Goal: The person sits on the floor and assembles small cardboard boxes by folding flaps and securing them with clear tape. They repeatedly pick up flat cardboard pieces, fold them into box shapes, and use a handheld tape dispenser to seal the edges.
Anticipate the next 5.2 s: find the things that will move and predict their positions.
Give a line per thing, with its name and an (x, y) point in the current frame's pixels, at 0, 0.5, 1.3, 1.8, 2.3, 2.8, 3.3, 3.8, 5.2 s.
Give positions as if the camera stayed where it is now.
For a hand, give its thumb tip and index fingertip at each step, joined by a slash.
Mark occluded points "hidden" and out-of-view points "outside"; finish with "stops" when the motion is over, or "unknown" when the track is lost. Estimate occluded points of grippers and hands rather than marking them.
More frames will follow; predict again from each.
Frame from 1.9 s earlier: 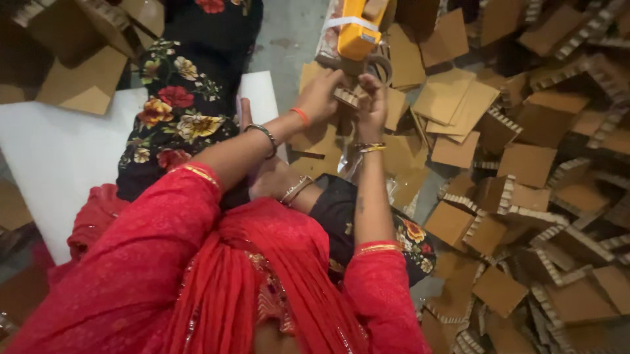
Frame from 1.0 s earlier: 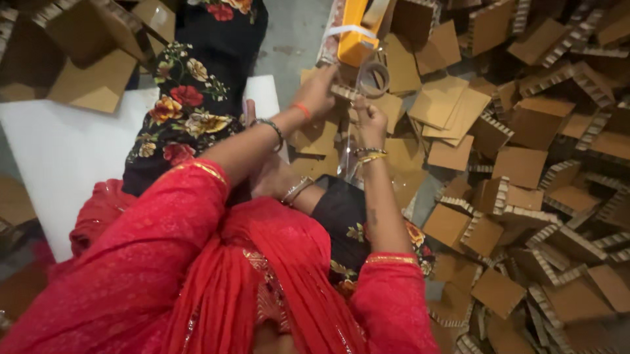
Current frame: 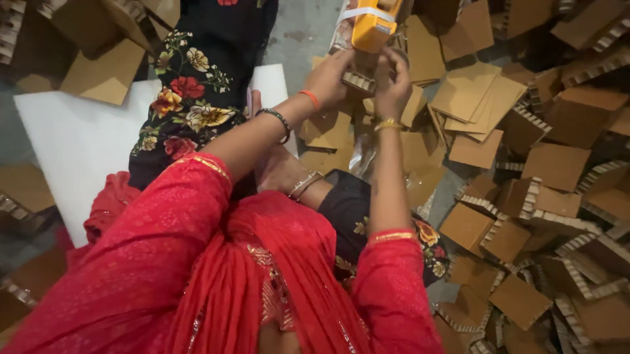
honeycomb cardboard corner piece: (358, 87) (368, 107) (353, 115) (354, 114) (353, 95) outside hidden hidden hidden
honeycomb cardboard corner piece: (553, 226) (553, 226) (553, 226) (553, 226) (553, 226) (553, 226) (551, 220) (584, 243) (357, 116)
left hand: (349, 83)/(354, 58) (350, 106)/(366, 93) (341, 117)/(351, 104) (340, 108)/(347, 96) (338, 91)/(346, 78) outside outside/(287, 8) (319, 73)/(314, 56) (333, 99)/(344, 87)
right hand: (378, 63)/(383, 56) (373, 91)/(379, 87) (368, 107)/(368, 95) (370, 94)/(376, 80) (354, 110)/(366, 92) (404, 116)/(422, 96) (511, 197)/(552, 210) (572, 197)/(589, 199) (402, 101)/(426, 84)

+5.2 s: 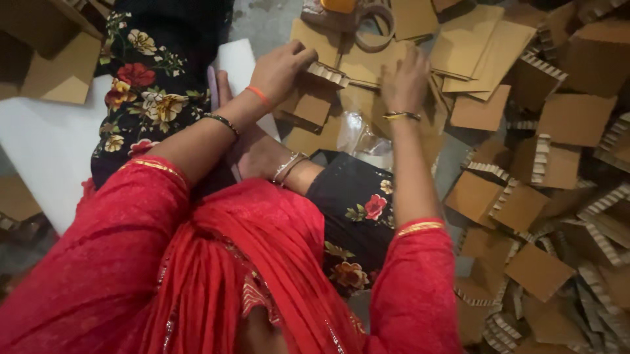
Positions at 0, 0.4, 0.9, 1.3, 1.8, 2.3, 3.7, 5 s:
honeycomb cardboard corner piece: (317, 90) (324, 97) (317, 100) (301, 102) (276, 101) (290, 99) (314, 85) (273, 61)
flat cardboard sheet: (372, 61) (375, 61) (468, 65) (397, 67) (307, 109) hidden hidden hidden
left hand: (301, 74)/(311, 59) (300, 72)/(309, 60) (307, 77)/(310, 62) (308, 86)/(310, 61) (308, 74)/(321, 64) (312, 80)/(315, 59) (317, 72)/(324, 59) (310, 55)/(324, 40)
right hand: (382, 67)/(405, 44) (372, 81)/(397, 52) (465, 78)/(481, 74) (415, 78)/(419, 63) (317, 101)/(318, 82) (326, 88)/(333, 69) (341, 88)/(351, 67) (372, 27)/(363, 33)

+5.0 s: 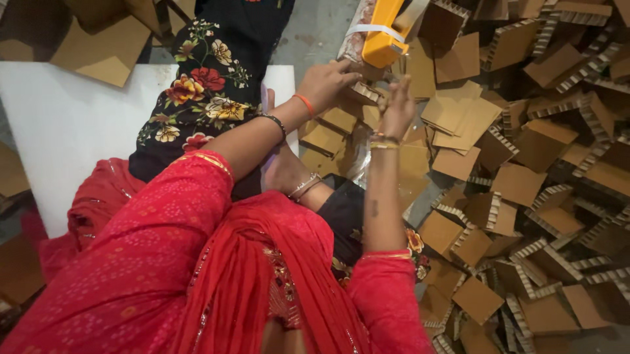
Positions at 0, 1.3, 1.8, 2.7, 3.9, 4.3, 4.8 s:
honeycomb cardboard corner piece: (360, 96) (364, 98) (365, 99) (358, 103) (361, 118) (365, 113) (362, 101)
left hand: (343, 88)/(359, 79) (343, 86)/(361, 79) (348, 89)/(361, 79) (349, 95)/(360, 85) (351, 124)/(366, 124) (352, 116)/(361, 117) (346, 93)/(362, 85)
right hand: (404, 79)/(391, 82) (402, 42)/(409, 44) (386, 92)/(392, 94) (356, 122)/(354, 112) (372, 105)/(377, 97) (369, 113)/(372, 96) (363, 99)/(370, 84)

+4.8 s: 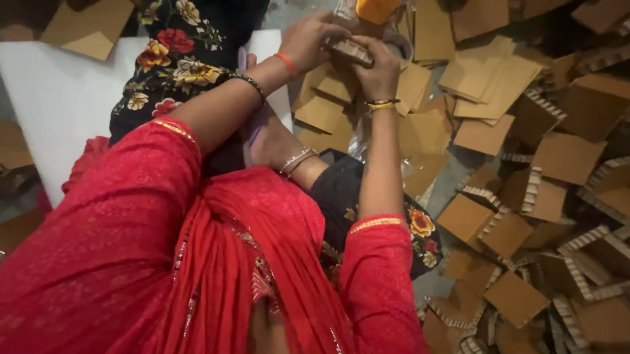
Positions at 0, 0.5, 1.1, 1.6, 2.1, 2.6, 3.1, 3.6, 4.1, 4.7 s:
honeycomb cardboard corner piece: (348, 55) (352, 57) (340, 8) (352, 53) (348, 58) (341, 57) (336, 53) (342, 63) (342, 60) (346, 65)
left hand: (331, 48)/(348, 36) (339, 52)/(349, 35) (318, 20)/outside (336, 79)/(327, 84) (323, 55)/(338, 38) (317, 49)/(333, 34) (318, 44)/(336, 32) (320, 48)/(339, 41) (323, 49)/(341, 39) (329, 51)/(347, 42)
right hand: (351, 54)/(356, 34) (348, 61)/(367, 50) (352, 36)/(389, 7) (366, 69)/(364, 40) (365, 69)/(361, 46) outside (366, 59)/(359, 70) (342, 78)/(352, 73) (346, 64)/(363, 44) (375, 16)/(377, 26)

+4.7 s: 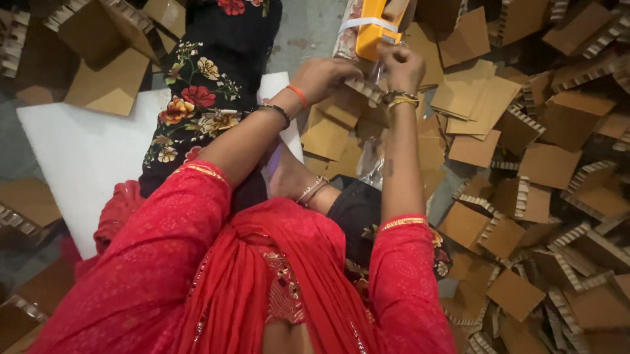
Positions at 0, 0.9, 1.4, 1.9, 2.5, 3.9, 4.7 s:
honeycomb cardboard corner piece: (358, 96) (366, 117) (366, 97) (356, 92) (364, 83) (361, 91) (368, 99)
left hand: (342, 85)/(358, 77) (344, 118)/(360, 113) (357, 99)/(377, 77) (351, 90)/(356, 75) (353, 83)/(362, 70) (357, 86)/(360, 71) (352, 89)/(358, 77)
right hand: (379, 49)/(382, 57) (367, 116)/(375, 93) (370, 106)/(379, 81) (347, 97)/(360, 85) (403, 11)/(398, 21) (367, 93)/(381, 85) (375, 59)/(379, 61)

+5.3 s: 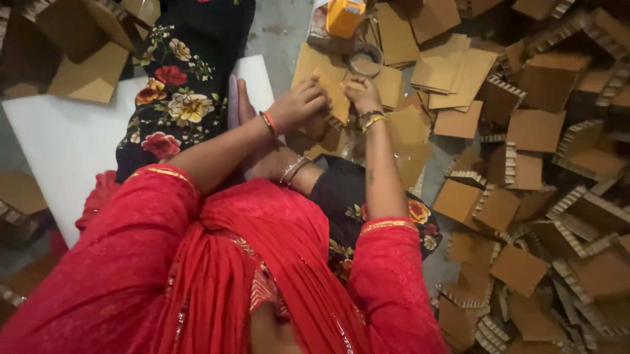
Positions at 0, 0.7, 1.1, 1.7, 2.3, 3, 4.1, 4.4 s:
honeycomb cardboard corner piece: (333, 98) (336, 81) (340, 75) (327, 97) hidden hidden hidden hidden
honeycomb cardboard corner piece: (501, 165) (501, 165) (501, 165) (501, 165) (501, 165) (342, 79) (317, 112) (327, 103)
left hand: (322, 109)/(327, 101) (326, 99)/(342, 89) (323, 73)/(320, 58) (322, 72)/(325, 76) outside (295, 92)/(293, 75) (329, 85)/(321, 74) (317, 98)/(322, 83)
right hand: (345, 85)/(349, 77) (359, 63)/(362, 56) (358, 72)/(364, 43) (342, 85)/(341, 63) (454, 106)/(481, 98) (340, 128)/(335, 99) (336, 122)/(343, 76) (346, 97)/(358, 67)

